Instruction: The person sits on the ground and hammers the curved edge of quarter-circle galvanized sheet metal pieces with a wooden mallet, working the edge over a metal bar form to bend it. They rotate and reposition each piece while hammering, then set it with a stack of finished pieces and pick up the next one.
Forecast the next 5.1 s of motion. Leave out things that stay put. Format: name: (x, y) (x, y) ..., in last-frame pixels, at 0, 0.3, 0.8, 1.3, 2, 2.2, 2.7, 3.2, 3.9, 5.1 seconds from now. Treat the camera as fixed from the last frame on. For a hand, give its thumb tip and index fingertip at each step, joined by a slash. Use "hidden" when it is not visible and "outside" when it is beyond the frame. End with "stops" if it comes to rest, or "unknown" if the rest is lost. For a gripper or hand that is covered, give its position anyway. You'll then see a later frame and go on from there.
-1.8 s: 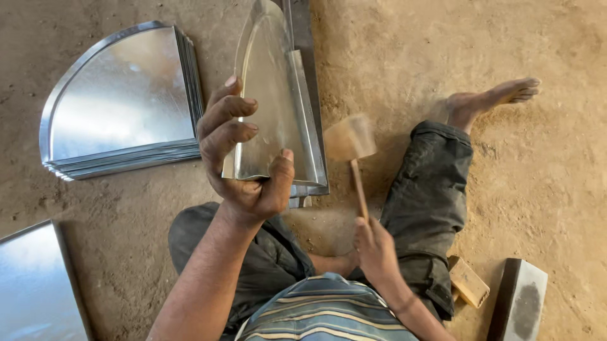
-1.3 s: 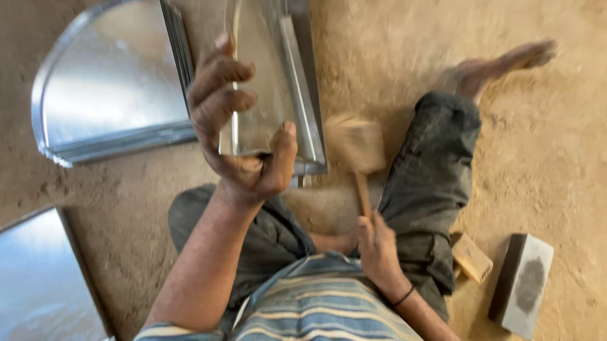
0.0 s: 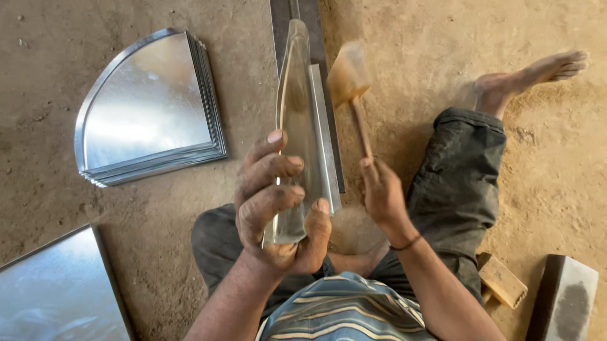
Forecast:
wooden mallet: (350, 83) (340, 66) (335, 22) (369, 48) (360, 153) (374, 139) (338, 129) (329, 52) (388, 120) (469, 24)
quarter-circle galvanized metal sheet: (299, 142) (297, 143) (294, 139) (296, 119) (299, 111) (301, 112) (299, 112) (296, 103) (261, 148) (290, 74)
left hand: (317, 200)/(292, 193) (314, 203)/(286, 197) (313, 199)/(283, 190) (305, 172)/(286, 155) (308, 146)/(288, 128) (311, 147)/(287, 127) (309, 145)/(285, 127) (311, 153)/(287, 135) (97, 128)/(180, 92) (312, 149)/(288, 133)
right hand: (365, 165)/(360, 178) (355, 139)/(350, 155) (346, 98)/(343, 118) (366, 146)/(360, 163) (371, 221)/(373, 228) (379, 226)/(374, 236) (360, 202)/(366, 213) (345, 128)/(347, 142) (384, 189)/(382, 201) (417, 164)/(402, 163)

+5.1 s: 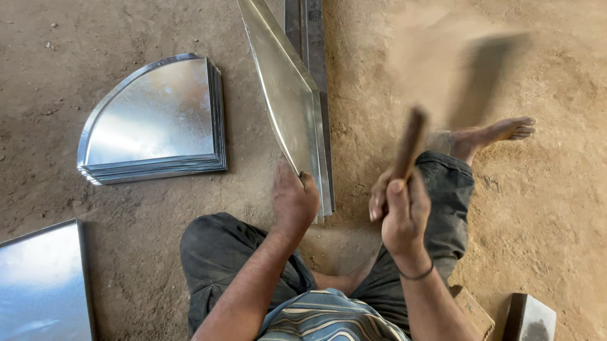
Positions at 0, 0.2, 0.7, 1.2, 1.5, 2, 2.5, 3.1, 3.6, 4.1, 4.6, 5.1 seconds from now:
wooden mallet: (446, 81) (385, 63) (357, 87) (444, 134) (437, 147) (344, 189) (375, 199) (346, 143) (330, 81) (388, 159) (383, 144) (386, 145)
quarter-circle galvanized metal sheet: (292, 104) (293, 105) (298, 101) (293, 110) (298, 111) (291, 107) (298, 112) (302, 121) (293, 118) (250, 167) (261, 184) (258, 185)
left hand: (304, 174)/(284, 156) (305, 177)/(288, 157) (310, 174)/(289, 146) (303, 163)/(281, 144) (305, 160)/(283, 137) (297, 156)/(273, 128) (301, 157)/(280, 131) (316, 201)/(295, 173) (307, 211)/(288, 181) (203, 194)/(204, 177) (214, 183)/(205, 181) (209, 183)/(207, 189)
right hand: (400, 192)/(387, 191) (355, 124)/(344, 138) (357, 161)/(352, 178) (381, 200)/(368, 210) (385, 232)/(371, 238) (364, 258)/(359, 268) (365, 260)/(358, 264) (351, 207)/(347, 222) (332, 163)/(332, 176) (367, 218)/(370, 227) (361, 185)/(366, 191) (351, 196)/(358, 203)

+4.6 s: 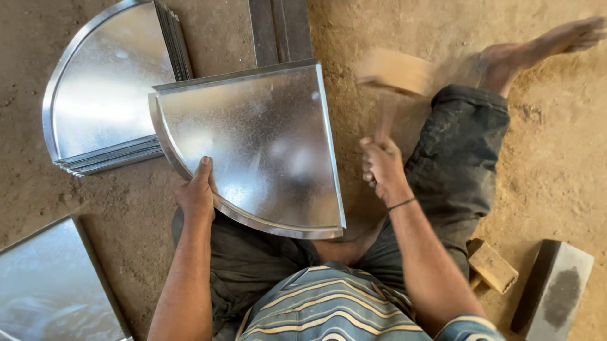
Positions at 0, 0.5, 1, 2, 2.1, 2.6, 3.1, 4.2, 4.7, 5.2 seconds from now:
wooden mallet: (393, 81) (398, 83) (371, 118) (423, 178) (365, 194) (393, 193) (399, 178) (377, 162) (348, 153) (364, 110)
quarter-circle galvanized metal sheet: (258, 147) (258, 147) (252, 140) (252, 134) (254, 131) (252, 131) (252, 134) (244, 142) (245, 154) (251, 165)
left hand: (207, 154)/(198, 152) (202, 154)/(202, 161) (198, 143)/(198, 149) (185, 133)/(184, 133) (184, 133)/(184, 133) (182, 134)/(176, 132) (201, 175)/(198, 171) (180, 164)/(173, 173) (176, 176)/(168, 185) (179, 187)/(168, 196)
right hand: (369, 135)/(375, 141) (358, 148)/(367, 156) (360, 189)/(369, 192) (381, 256)/(388, 261) (378, 260)/(385, 264) (379, 273)/(387, 279) (390, 248)/(395, 256) (366, 234)/(378, 240) (354, 217)/(365, 222) (345, 180)/(356, 185)

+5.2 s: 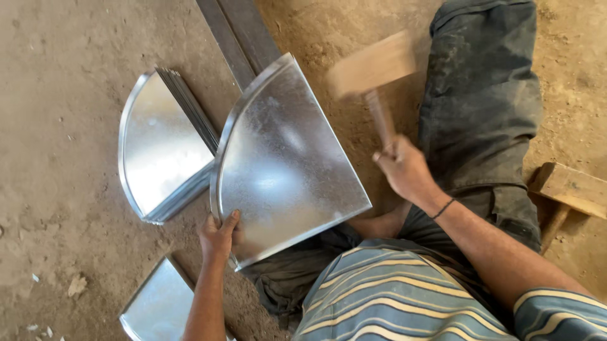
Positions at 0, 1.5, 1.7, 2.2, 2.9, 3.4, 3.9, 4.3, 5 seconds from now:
wooden mallet: (373, 74) (402, 102) (409, 97) (420, 117) (404, 127) (383, 120) (374, 135) (371, 138) (419, 103)
quarter-circle galvanized metal sheet: (280, 170) (174, 328) (186, 331) (164, 309) stops
quarter-circle galvanized metal sheet: (163, 144) (163, 144) (163, 144) (163, 144) (183, 165) (250, 164) (252, 130) (258, 118) (265, 119)
left hand: (237, 208)/(232, 218) outside outside (215, 192)/(210, 187) (204, 163)/(206, 167) (337, 169)/(333, 170) (319, 166)/(315, 163) (322, 155)/(318, 154) (343, 104)/(339, 108)
right hand: (379, 151)/(393, 152) (413, 148)/(427, 154) (416, 145)/(437, 154) (423, 174)/(435, 177) (407, 179)/(420, 183) (393, 165)/(402, 168) (403, 192)/(411, 191) (385, 204)/(392, 204) (370, 157)/(375, 158)

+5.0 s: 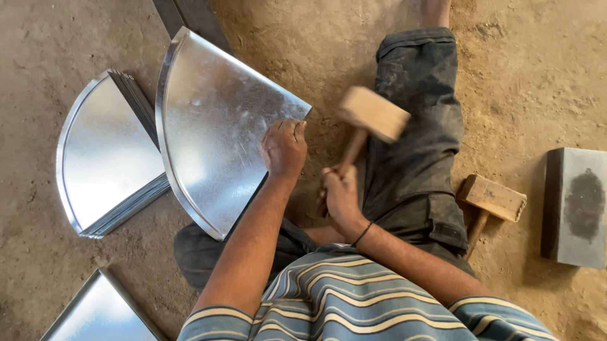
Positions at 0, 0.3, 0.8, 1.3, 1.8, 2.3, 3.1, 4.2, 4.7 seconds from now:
wooden mallet: (370, 120) (360, 103) (321, 119) (302, 129) (313, 112) (252, 3) (368, 5) (332, 117) (318, 117)
quarter-circle galvanized metal sheet: (223, 128) (231, 129) (249, 130) (176, 161) (178, 138) (185, 136) (179, 143) (178, 134) (186, 151)
left hand: (301, 118)/(297, 122) (308, 132)/(309, 131) (187, 178)/(194, 183) (189, 222)/(102, 214) (212, 171)/(164, 173) (229, 175)/(187, 176) (213, 167)/(173, 170) (202, 157)/(158, 159) (225, 182)/(181, 186)
right hand: (326, 169)/(331, 170) (344, 174)/(351, 175) (347, 184)/(355, 178) (338, 195)/(338, 175) (350, 166)/(354, 174) (296, 61)/(297, 77) (352, 133)/(350, 141) (373, 187)/(373, 196) (355, 174)/(358, 180)

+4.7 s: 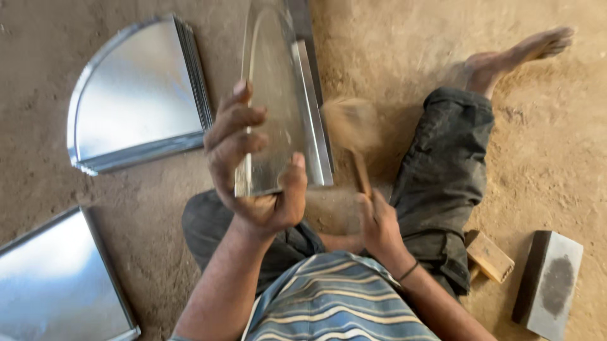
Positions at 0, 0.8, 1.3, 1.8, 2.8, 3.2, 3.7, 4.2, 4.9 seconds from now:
wooden mallet: (352, 133) (309, 25) (325, 39) (358, 100) (329, 141) (362, 151) (392, 146) (372, 79) (337, 56)
quarter-circle galvanized metal sheet: (280, 109) (284, 137) (282, 120) (274, 84) (275, 78) (267, 140) (248, 94) (283, 61) (284, 59)
left hand: (291, 153)/(261, 140) (301, 202)/(266, 198) (292, 175)/(262, 166) (272, 115)/(248, 99) (292, 107)/(271, 79) (297, 135)/(289, 118) (254, 148)/(249, 142) (305, 139)/(284, 111) (309, 139)/(279, 104)
right hand: (369, 195)/(366, 203) (335, 112)/(337, 128) (343, 115)/(341, 132) (363, 170)/(364, 179) (342, 215)/(349, 217) (352, 209)/(355, 217) (375, 202)/(376, 208) (390, 167)/(380, 180) (359, 124)/(357, 137)

